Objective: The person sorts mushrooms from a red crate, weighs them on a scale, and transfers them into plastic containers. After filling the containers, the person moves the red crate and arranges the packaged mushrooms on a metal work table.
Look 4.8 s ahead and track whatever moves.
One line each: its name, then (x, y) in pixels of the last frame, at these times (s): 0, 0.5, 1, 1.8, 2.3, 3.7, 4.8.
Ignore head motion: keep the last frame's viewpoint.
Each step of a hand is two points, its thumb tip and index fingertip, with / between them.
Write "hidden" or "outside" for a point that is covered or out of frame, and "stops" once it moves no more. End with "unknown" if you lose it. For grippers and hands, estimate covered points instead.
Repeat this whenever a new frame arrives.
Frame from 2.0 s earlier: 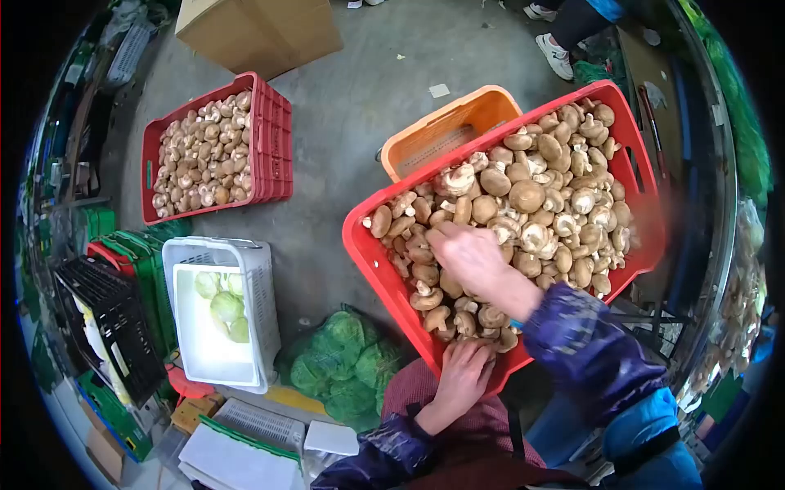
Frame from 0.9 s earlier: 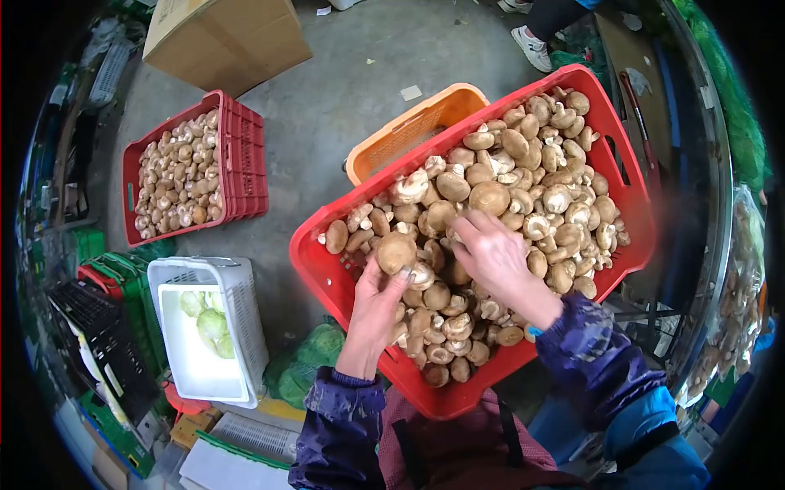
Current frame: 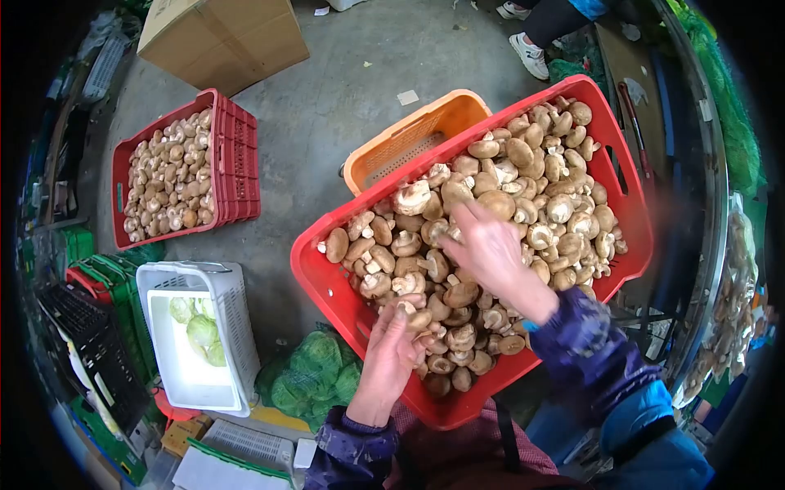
handful of brown mushrooms: (413, 316) (412, 324) (402, 324) (387, 306) (387, 313) (398, 315) (407, 312)
broad-capped mushroom: (495, 205) (495, 205) hidden hidden hidden hidden (473, 240)
left hand: (398, 308)/(416, 298) (397, 311)/(405, 294) (384, 310)/(397, 300) (358, 285)/(390, 281) (359, 292)/(387, 280) (354, 308)/(390, 291) (378, 302)/(393, 275)
right hand: (445, 238)/(457, 218) (435, 299)/(448, 267) (455, 218)/(451, 183) (484, 371)/(474, 340) (484, 201)/(479, 196) (447, 329)/(445, 288) (480, 249)/(481, 248)

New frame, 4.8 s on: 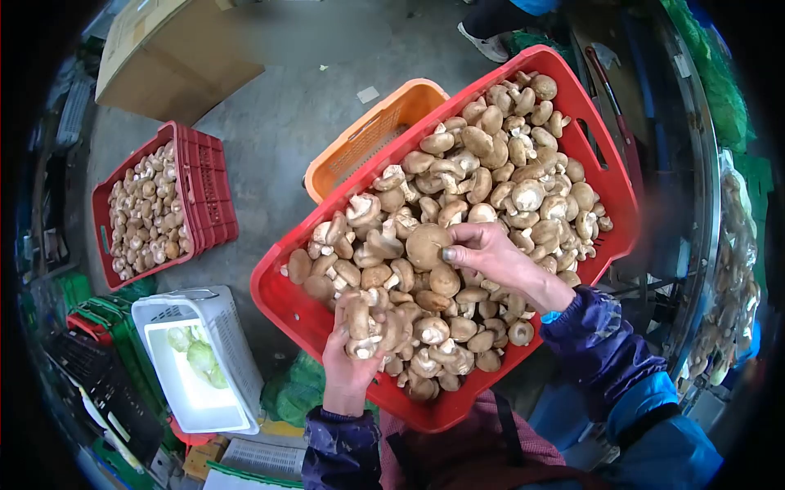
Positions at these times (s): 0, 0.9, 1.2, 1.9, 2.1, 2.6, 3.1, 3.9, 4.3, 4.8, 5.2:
handful of brown mushrooms: (369, 328) (387, 356) (375, 375) (388, 357) (399, 362) (395, 362) (383, 377) (401, 375) (594, 465) (668, 467) (663, 461)
small round mushroom: hidden hidden hidden hidden hidden hidden hidden (472, 292) (637, 410) (674, 459) (663, 463)
left hand: (338, 322)/(351, 291) (365, 354)/(382, 323) (350, 372)/(364, 339) (331, 330)/(379, 315) (369, 358)/(401, 330) (358, 358)/(390, 329) (344, 377)/(379, 343) (346, 378)/(395, 335) outside/(602, 413) (658, 485)/(681, 441) (666, 469)/(668, 440)
right hand: (437, 255)/(440, 252) (397, 301)/(385, 293) (347, 281)/(351, 258) (408, 378)/(387, 345) (428, 346)/(417, 293) (396, 292)/(402, 238) (430, 354)/(407, 319) (494, 301)/(476, 283) (624, 434)/(657, 374) (674, 464)/(683, 440) (665, 463)/(670, 450)

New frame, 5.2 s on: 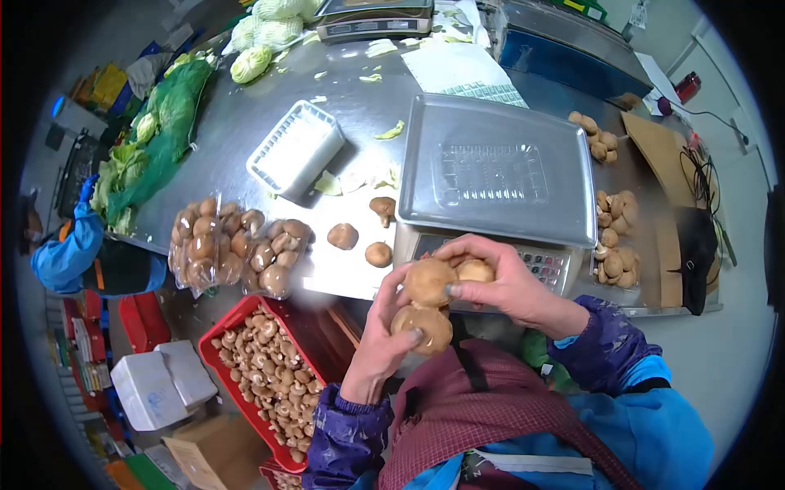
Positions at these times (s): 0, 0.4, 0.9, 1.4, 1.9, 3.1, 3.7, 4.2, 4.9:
handful of brown mushrooms: (422, 316) (447, 285) (334, 412) (296, 445) hidden hidden hidden hidden hidden
small round mushroom: (475, 272) (513, 235) (354, 378) (303, 427) (270, 440) hidden hidden hidden hidden
left hand: (423, 331)/(416, 264) (426, 285)/(447, 253) (321, 410)/(331, 388) (287, 449)/(291, 443) (280, 442)/(277, 437) (272, 426)/(271, 422) (261, 422)/(265, 412) (260, 427)/(258, 417) (262, 428)/(264, 417)
right hand: (447, 293)/(436, 261) (492, 249)/(480, 224) (349, 393)/(339, 376) (303, 438)/(301, 429) (273, 444)/(266, 434) (250, 389)/(244, 386) (251, 391)/(240, 386) (273, 381)/(265, 376) (254, 363)/(253, 364)

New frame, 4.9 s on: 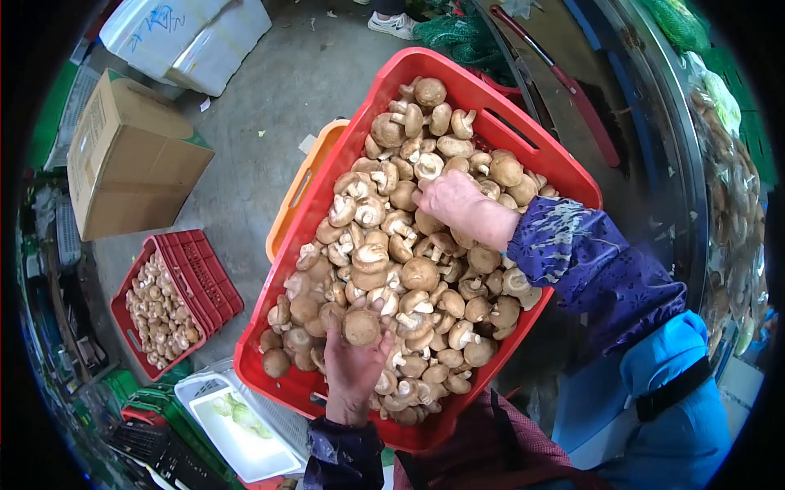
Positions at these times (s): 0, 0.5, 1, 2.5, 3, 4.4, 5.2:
handful of brown mushrooms: (362, 327) (368, 321) (359, 338) (336, 350) (335, 349) (324, 341) (345, 351)
left hand: (330, 316)/(359, 302) (337, 312)/(368, 291) (328, 327)/(357, 310) (300, 362)/(313, 342) (299, 364)/(312, 344) (309, 355)/(321, 333) (325, 366)/(343, 329)
right hand: (439, 202)/(431, 197) (396, 286)/(415, 267) (371, 237)/(371, 211) (373, 261)/(366, 253) (381, 155)/(373, 149) (339, 238)/(335, 219) (406, 356)/(378, 342)

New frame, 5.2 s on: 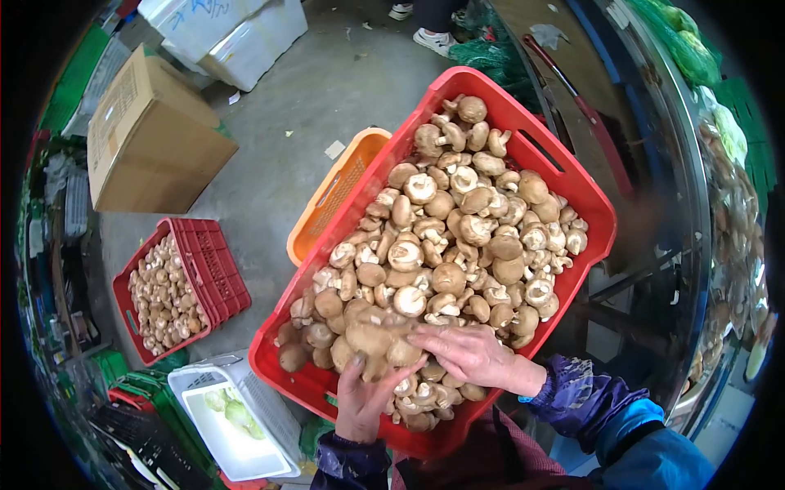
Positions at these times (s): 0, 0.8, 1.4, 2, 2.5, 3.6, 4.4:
handful of brown mushrooms: (380, 343) (376, 353) (391, 352) (592, 479) (693, 467) (701, 418) (701, 417)
large brown mushroom: hidden hidden (477, 199) (696, 451) (698, 464) (691, 435) (690, 434)
left hand: (360, 356)/(377, 322) (354, 366)/(366, 335) (368, 365)/(385, 329) outside/(598, 425) unknown
right hand: (438, 353)/(415, 335) (439, 240)/(441, 209) (501, 218)/(492, 181) (698, 460)/(708, 432) unknown

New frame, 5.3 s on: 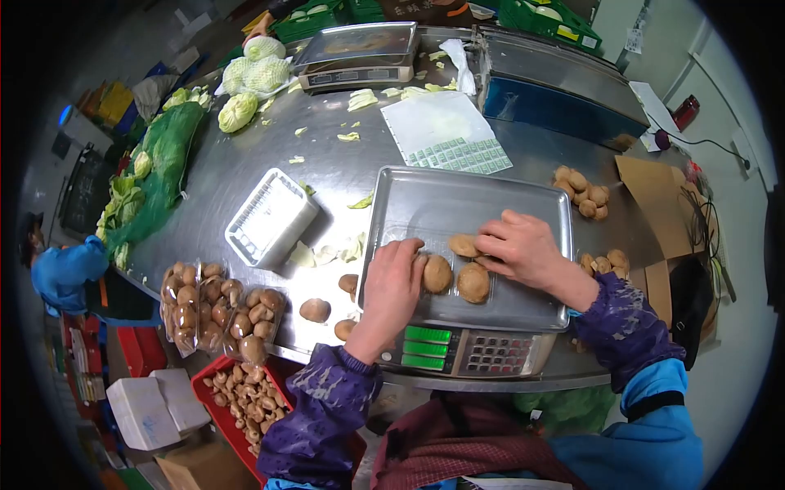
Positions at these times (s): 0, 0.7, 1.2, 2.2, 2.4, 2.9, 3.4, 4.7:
handful of brown mushrooms: (432, 272) (379, 314) hidden hidden hidden hidden hidden hidden
left hand: (423, 259)/(418, 245) (399, 336)/(373, 306) (286, 461)/(289, 454) (245, 442)/(244, 436) (223, 416)/(216, 411) (240, 421)/(232, 414) (230, 388)/(219, 378) (241, 428)/(236, 422)
right hand: (487, 258)/(485, 245) (517, 237)/(516, 230) (269, 458)/(262, 447) (248, 393)/(248, 389) (228, 387)/(222, 376) (247, 423)/(230, 413) (237, 385)/(227, 375) (244, 384)/(237, 378)

